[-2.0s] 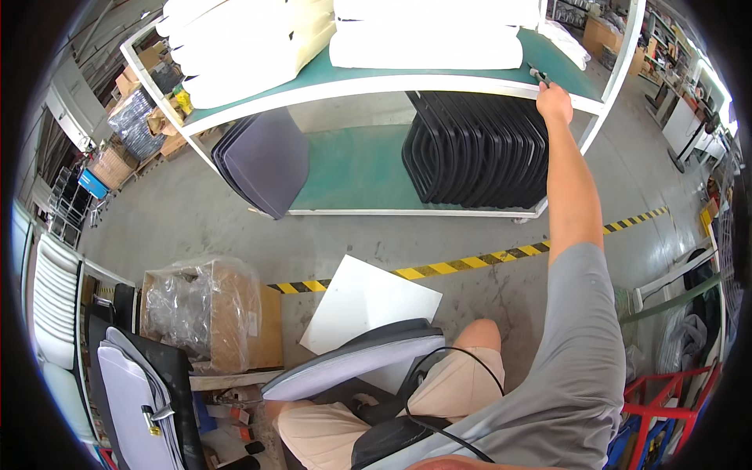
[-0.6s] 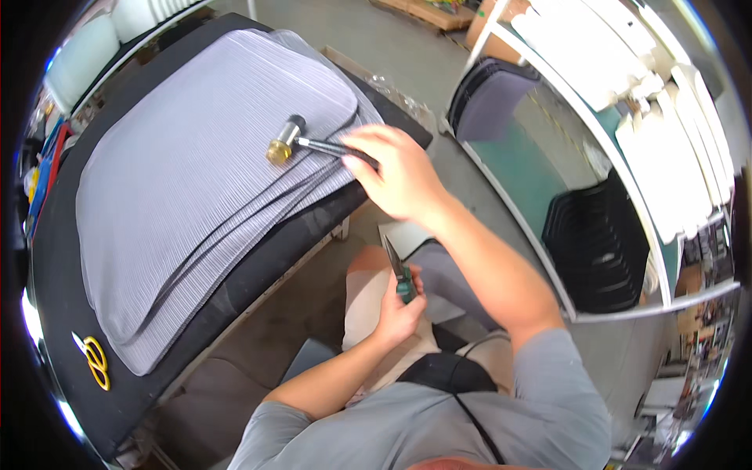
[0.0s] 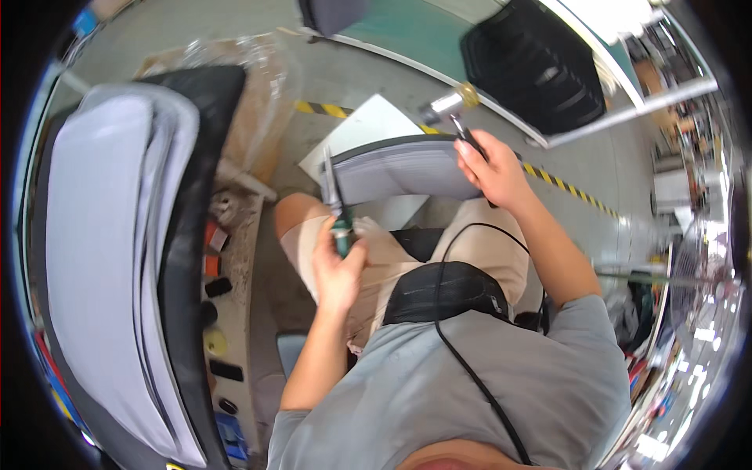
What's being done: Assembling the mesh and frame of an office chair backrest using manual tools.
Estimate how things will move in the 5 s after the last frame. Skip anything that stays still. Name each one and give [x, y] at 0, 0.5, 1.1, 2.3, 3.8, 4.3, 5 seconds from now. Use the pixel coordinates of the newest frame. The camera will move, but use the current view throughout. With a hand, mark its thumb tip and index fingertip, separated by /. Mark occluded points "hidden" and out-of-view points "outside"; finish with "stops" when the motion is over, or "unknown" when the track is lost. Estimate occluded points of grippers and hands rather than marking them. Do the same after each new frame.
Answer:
green-handled scissors: [338, 214] [442, 168] [466, 135] [474, 132] [457, 131] [445, 130] [427, 129]
mallet with yellow tip: [458, 122] [534, 174] [507, 161] [498, 156] [494, 148] [493, 147] [485, 139]
left hand: [362, 241]/[347, 216] [443, 178]/[434, 163] [463, 140]/[458, 123] [470, 135]/[466, 117] [449, 136]/[443, 121] [432, 136]/[426, 123] [415, 137]/[408, 124]
right hand: [460, 146]/[459, 153] [531, 188]/[529, 191] [521, 182]/[520, 184] [519, 177]/[519, 177] [503, 169]/[504, 166] [498, 166]/[498, 158] [490, 161]/[488, 152]

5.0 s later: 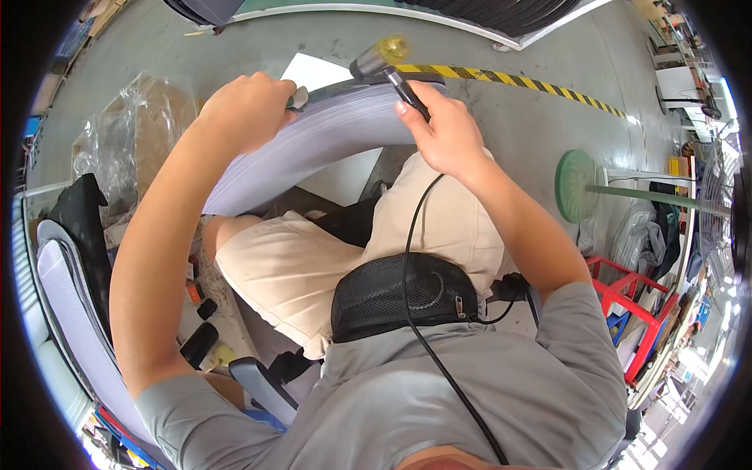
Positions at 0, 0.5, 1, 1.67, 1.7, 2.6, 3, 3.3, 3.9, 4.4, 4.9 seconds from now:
green-handled scissors: [303, 98] [278, 114] [252, 128] [223, 155] [222, 156] [196, 187] [187, 204] [183, 213] [178, 234] [182, 240] [194, 232]
mallet with yellow tip: [392, 76] [361, 82] [335, 87] [295, 106] [293, 107] [244, 132] [228, 157] [212, 166] [205, 190] [197, 199] [195, 200]
left hand: [287, 117]/[277, 104] [262, 136]/[253, 124] [240, 150]/[231, 139] [216, 176]/[209, 161] [216, 177]/[207, 163] [196, 209]/[184, 198] [187, 224]/[178, 214] [183, 234]/[174, 226] [181, 255]/[170, 249] [188, 257]/[179, 255] [201, 247]/[194, 238]
right hand: [396, 109]/[397, 93] [374, 114]/[377, 103] [350, 118]/[358, 112] [317, 135]/[324, 125] [314, 136]/[323, 126] [267, 153]/[274, 143] [249, 172]/[254, 160] [240, 183]/[241, 168] [230, 198]/[229, 184] [219, 204]/[220, 192] [218, 203]/[215, 188]

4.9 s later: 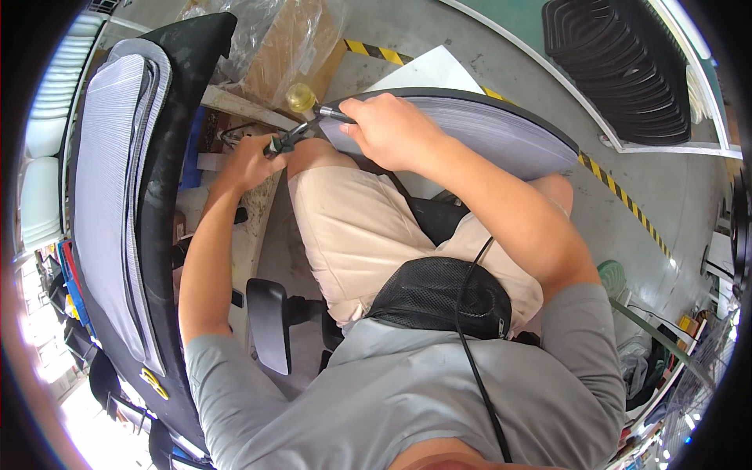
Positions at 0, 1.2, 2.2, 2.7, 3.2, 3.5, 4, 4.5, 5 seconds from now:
green-handled scissors: [284, 140] [428, 39] [430, 56] hidden hidden hidden [498, 55] [490, 74] [515, 135]
mallet with yellow tip: [323, 110] [620, 195] [614, 170] [303, 96] [249, 145] [248, 147] [396, 36] [599, 135] [557, 145]
left hand: [284, 157]/[279, 145] [441, 53]/[411, 40] [441, 69]/[414, 60] [489, 74]/[495, 76] [516, 49]/[515, 48] [526, 37]/[528, 38] [488, 67]/[481, 67] [504, 95]/[487, 80] [519, 146]/[543, 151]
right hand: [346, 128]/[348, 113] [589, 190]/[578, 196] [584, 192]/[579, 197] [409, 95]/[410, 79] [313, 81]/[319, 79] [316, 80]/[325, 73] [523, 87]/[526, 94] [557, 164]/[561, 155] [515, 183]/[546, 161]

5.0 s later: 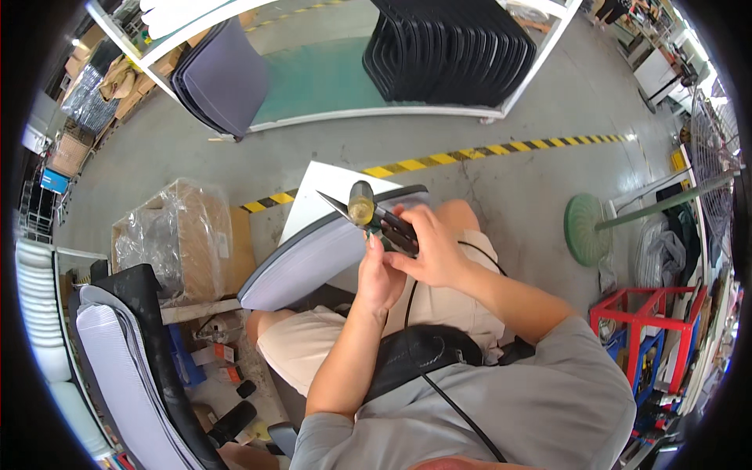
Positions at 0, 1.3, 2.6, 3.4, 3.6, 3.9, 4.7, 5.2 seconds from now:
green-handled scissors: [362, 223] [310, 469] hidden hidden hidden hidden hidden hidden
mallet with yellow tip: [376, 216] [365, 240] [568, 347] [549, 351] hidden hidden hidden hidden
gray mesh chair backrest: [323, 249] [323, 249] [338, 221] [334, 236] [328, 228] [325, 217] [383, 178] [415, 205]
left hand: [364, 233]/[398, 210] [327, 469]/outside [330, 190]/[300, 179] [341, 224]/[324, 195] [299, 245]/[249, 224] [268, 257]/[251, 262] [343, 263]/[330, 247] [414, 264]/[410, 232]
right hand: [389, 257]/[401, 218] [414, 231]/[419, 235] [565, 366]/[574, 356] [419, 217]/[409, 194] [337, 206]/[340, 177] [329, 191]/[338, 156] [435, 102]/[444, 93] [406, 194]/[448, 153]

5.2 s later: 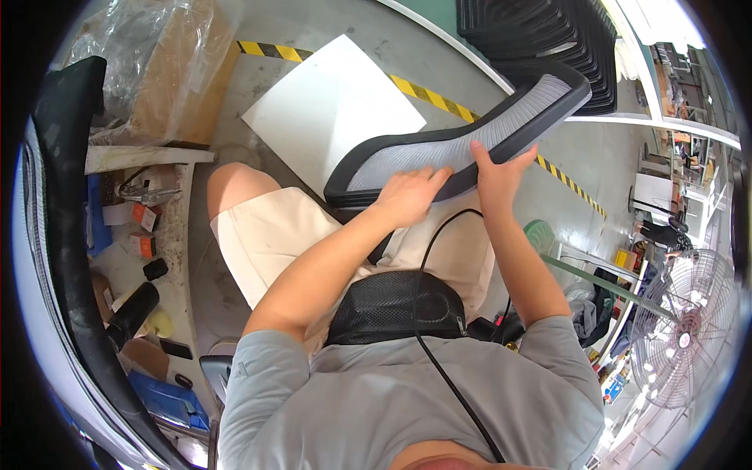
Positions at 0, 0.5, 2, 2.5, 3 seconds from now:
gray mesh chair backrest: [458, 150] [469, 132] outside outside outside
left hand: [424, 204]/[440, 172] [379, 194]/[386, 173] outside outside outside
right hand: [476, 141]/[527, 135] [480, 131]/[517, 122] outside outside outside

